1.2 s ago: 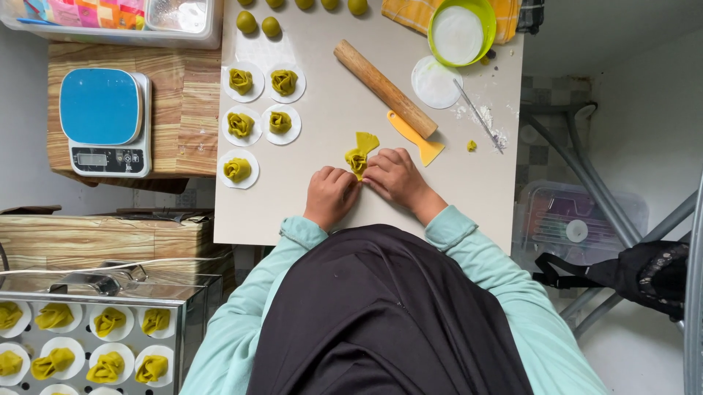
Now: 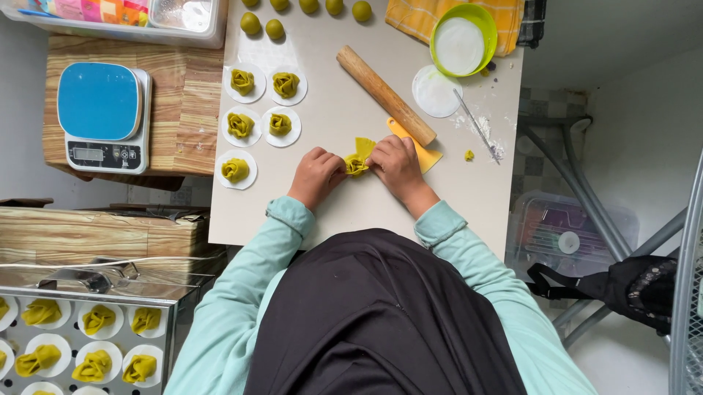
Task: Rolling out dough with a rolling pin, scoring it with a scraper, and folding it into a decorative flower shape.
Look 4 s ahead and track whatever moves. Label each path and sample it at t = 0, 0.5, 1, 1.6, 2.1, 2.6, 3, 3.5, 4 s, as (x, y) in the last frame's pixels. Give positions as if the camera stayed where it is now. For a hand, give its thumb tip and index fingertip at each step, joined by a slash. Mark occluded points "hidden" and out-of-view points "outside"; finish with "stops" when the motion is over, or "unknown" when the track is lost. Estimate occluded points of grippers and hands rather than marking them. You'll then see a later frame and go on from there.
left hand: (346, 170)/(341, 170) (348, 182)/(350, 175) (345, 179)/(345, 175) (339, 169)/(342, 154) (357, 145)/(358, 141) (353, 146)/(358, 141) (348, 154)/(347, 153) (345, 162)/(345, 162) (337, 167)/(349, 158)
right hand: (367, 163)/(372, 166) (366, 174)/(367, 170) (370, 167)/(368, 167) (379, 160)/(377, 147) (372, 151)/(378, 148) (362, 150)/(364, 147) (366, 162)/(362, 151) (372, 171)/(368, 152) (384, 172)/(371, 143)

